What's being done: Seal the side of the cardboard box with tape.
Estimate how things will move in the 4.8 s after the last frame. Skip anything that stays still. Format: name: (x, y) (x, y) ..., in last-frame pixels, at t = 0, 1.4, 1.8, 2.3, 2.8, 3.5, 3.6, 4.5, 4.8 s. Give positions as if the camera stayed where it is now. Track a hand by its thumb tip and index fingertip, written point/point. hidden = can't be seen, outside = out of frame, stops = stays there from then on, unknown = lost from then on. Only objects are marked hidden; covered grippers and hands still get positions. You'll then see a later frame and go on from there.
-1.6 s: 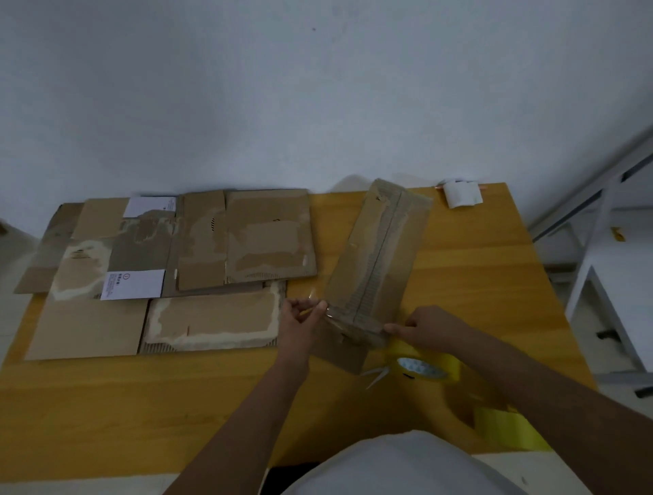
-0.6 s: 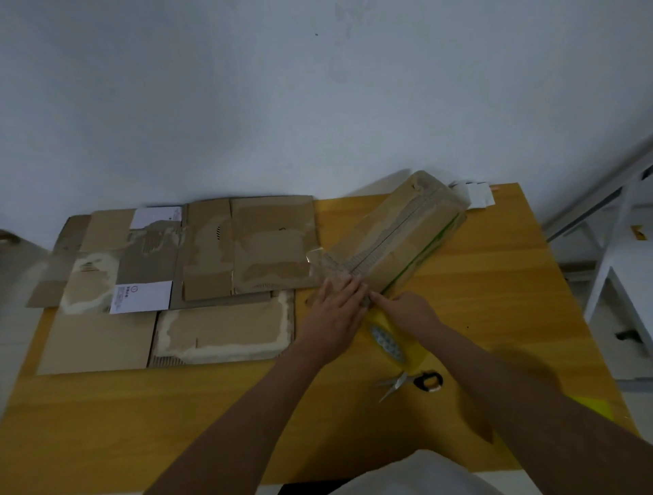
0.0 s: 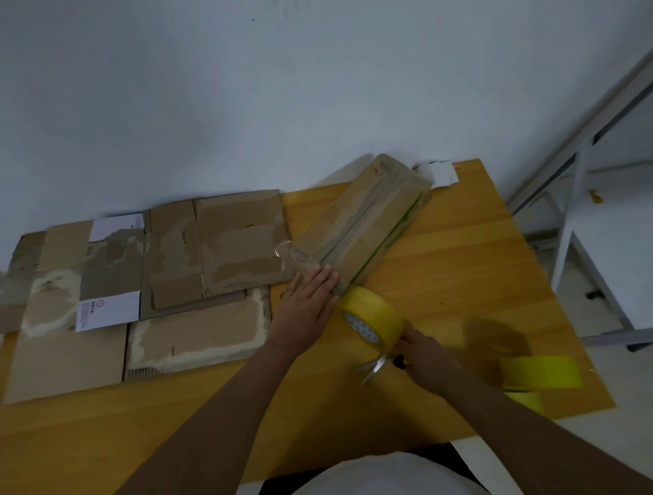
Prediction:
yellow tape roll: (371, 318) (371, 318) (371, 318) (375, 321) (396, 334) (400, 333) (400, 333) (392, 356) (365, 379)
black-handled scissors: (386, 358) (378, 248) (348, 261) (342, 256) (341, 254) (402, 275) (397, 279) (389, 293) (388, 300)
left hand: (333, 297)/(333, 274) (335, 292)/(334, 274) (314, 301)/(314, 298) (375, 306)/(341, 304) (383, 313)/(377, 311) (381, 312)/(381, 315) (380, 311)/(379, 316) (368, 329)/(371, 329) (333, 363)/(338, 363)
right hand: (399, 357)/(387, 343) (374, 266)/(368, 244) (354, 277)/(351, 254) (351, 275)/(347, 250) (348, 274)/(344, 248) (419, 287)/(407, 278) (413, 289)/(398, 280) (396, 300)/(393, 291) (402, 301)/(388, 298)

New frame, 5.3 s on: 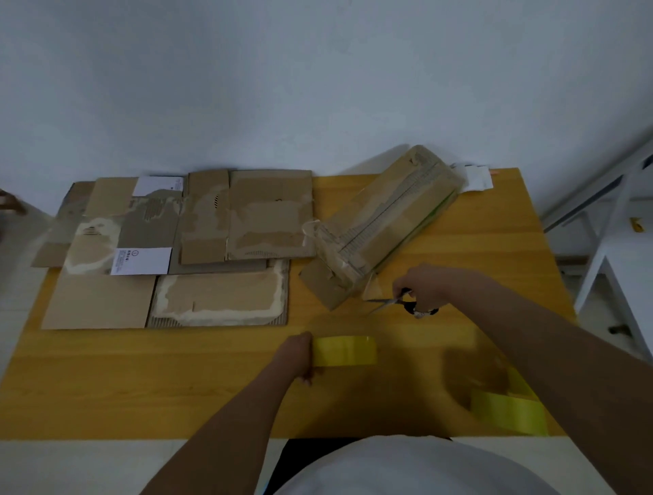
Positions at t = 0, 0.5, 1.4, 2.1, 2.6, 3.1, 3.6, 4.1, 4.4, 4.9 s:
long cardboard box with green tree print: (386, 220) (389, 215) (390, 222) (390, 222) (388, 224) (384, 237) stops
black-handled scissors: (398, 301) (400, 306) (426, 301) stops
left hand: (312, 361)/(312, 354) (338, 271)/(337, 270) (359, 238)/(375, 228) (359, 239)/(375, 228) (358, 238)/(374, 228) (375, 277)/(380, 248) (379, 292)/(377, 257) (385, 307)/(392, 256) (384, 306)/(397, 250) (385, 304)/(395, 250)
right hand: (418, 308)/(399, 299) (420, 313)/(399, 297) (417, 299)/(411, 286) (364, 292)/(360, 291) (365, 292)/(362, 290) (404, 309)/(399, 310) (420, 313)/(410, 316) (418, 305)/(410, 312) (409, 298)/(402, 306) (402, 284)/(400, 293)

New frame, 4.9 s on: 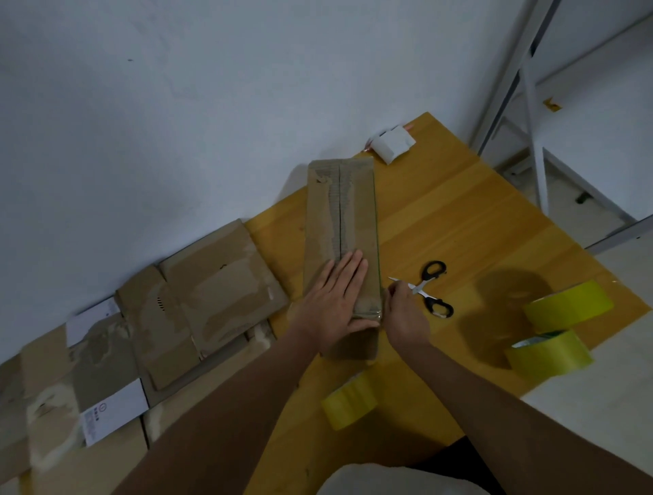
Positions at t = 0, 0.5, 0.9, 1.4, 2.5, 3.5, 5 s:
long cardboard box with green tree print: (343, 247) (343, 245) (343, 247) (344, 253) (329, 257) (327, 251) (339, 251)
left hand: (379, 320)/(359, 260) (379, 320)/(359, 261) (377, 321)/(359, 260) (363, 327)/(368, 260) (288, 315)/(294, 315) (283, 293)/(294, 290) (332, 293)/(307, 267)
right hand: (385, 287)/(388, 297) (389, 307)/(383, 293) (383, 310)/(394, 303) (361, 320)/(374, 305) (305, 314)/(348, 304) (311, 312)/(351, 307) (359, 319)/(360, 314)

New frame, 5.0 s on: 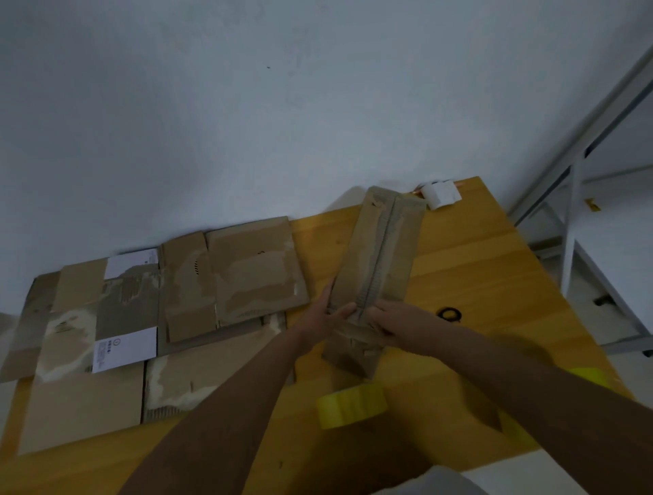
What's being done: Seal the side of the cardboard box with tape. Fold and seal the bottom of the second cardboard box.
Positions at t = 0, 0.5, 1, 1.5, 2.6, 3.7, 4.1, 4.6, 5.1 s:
long cardboard box with green tree print: (377, 268) (385, 282) (392, 206) (399, 272) (432, 225) (464, 215) stops
small plain brown cardboard box: (234, 278) (234, 278) (234, 278) (234, 278) (234, 278) (233, 275) (248, 273) (306, 291) (336, 298)
left hand: (360, 303)/(341, 274) (366, 314)/(348, 295) (377, 254)/(371, 228) (360, 295)/(334, 253) (366, 269)/(347, 253) (178, 328)/(176, 314) (211, 320)/(191, 303) (265, 332)/(264, 300) (267, 300)/(271, 301)
right hand: (375, 334)/(379, 329) (435, 234)/(451, 212) (525, 202)/(497, 205) (509, 243)/(493, 252) (550, 218)/(537, 225) (298, 292)/(315, 282) (315, 278)/(318, 280) (378, 306)/(376, 308) (384, 290)/(394, 291)

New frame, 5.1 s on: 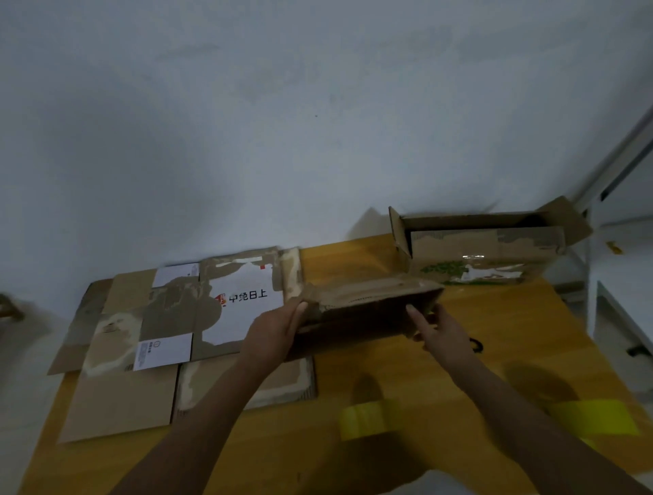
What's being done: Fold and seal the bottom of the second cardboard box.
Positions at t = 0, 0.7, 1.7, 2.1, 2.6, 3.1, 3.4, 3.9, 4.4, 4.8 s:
small plain brown cardboard box: (362, 311) (365, 326) (373, 324) (374, 323) (374, 321) (375, 326) (375, 330) (374, 328) (375, 330) (370, 333)
left hand: (304, 304)/(304, 310) (301, 303)/(296, 297) (325, 307)/(328, 296) (335, 313)/(336, 299) (342, 346)/(336, 329) (336, 343)/(324, 311) (340, 338)/(305, 297) (357, 359)/(342, 315) (353, 353)/(352, 316) (354, 356)/(352, 315)
right hand: (407, 305)/(415, 309) (415, 311)/(420, 295) (397, 305)/(418, 299) (408, 303)/(406, 290) (409, 303)/(414, 277) (438, 306)/(437, 293) (423, 288)/(411, 285) (414, 320)/(413, 295) (377, 366)/(378, 368) (350, 409)/(360, 402)

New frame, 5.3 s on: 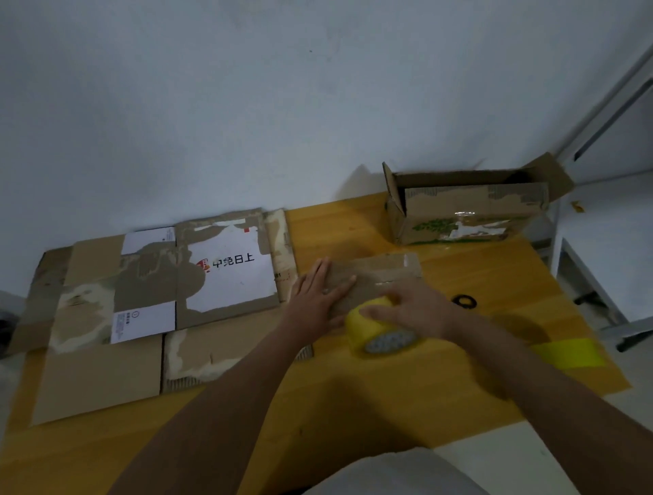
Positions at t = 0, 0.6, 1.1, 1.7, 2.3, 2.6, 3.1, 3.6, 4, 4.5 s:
yellow tape roll: (383, 327) (348, 266) (372, 267) (374, 267) (363, 269) (363, 270) (373, 269) (385, 276) (368, 277) (365, 276)
small plain brown cardboard box: (367, 286) (372, 299) (378, 299) (373, 297) stops
left hand: (353, 313)/(351, 275) (353, 317)/(345, 275) (354, 314)/(346, 274) (340, 284)/(348, 291) (296, 281)/(301, 291) (311, 283)/(313, 297) (311, 278)/(311, 290) (302, 281)/(308, 294) (287, 290)/(292, 303) (312, 295)/(313, 308)
right hand: (360, 308)/(365, 301) (341, 246)/(340, 247) (348, 247)/(373, 258) (355, 246)/(373, 256) (330, 256)/(359, 251) (330, 256)/(360, 255) (362, 252)/(356, 245) (348, 263)/(369, 257) (333, 264)/(362, 264) (332, 264)/(363, 263)

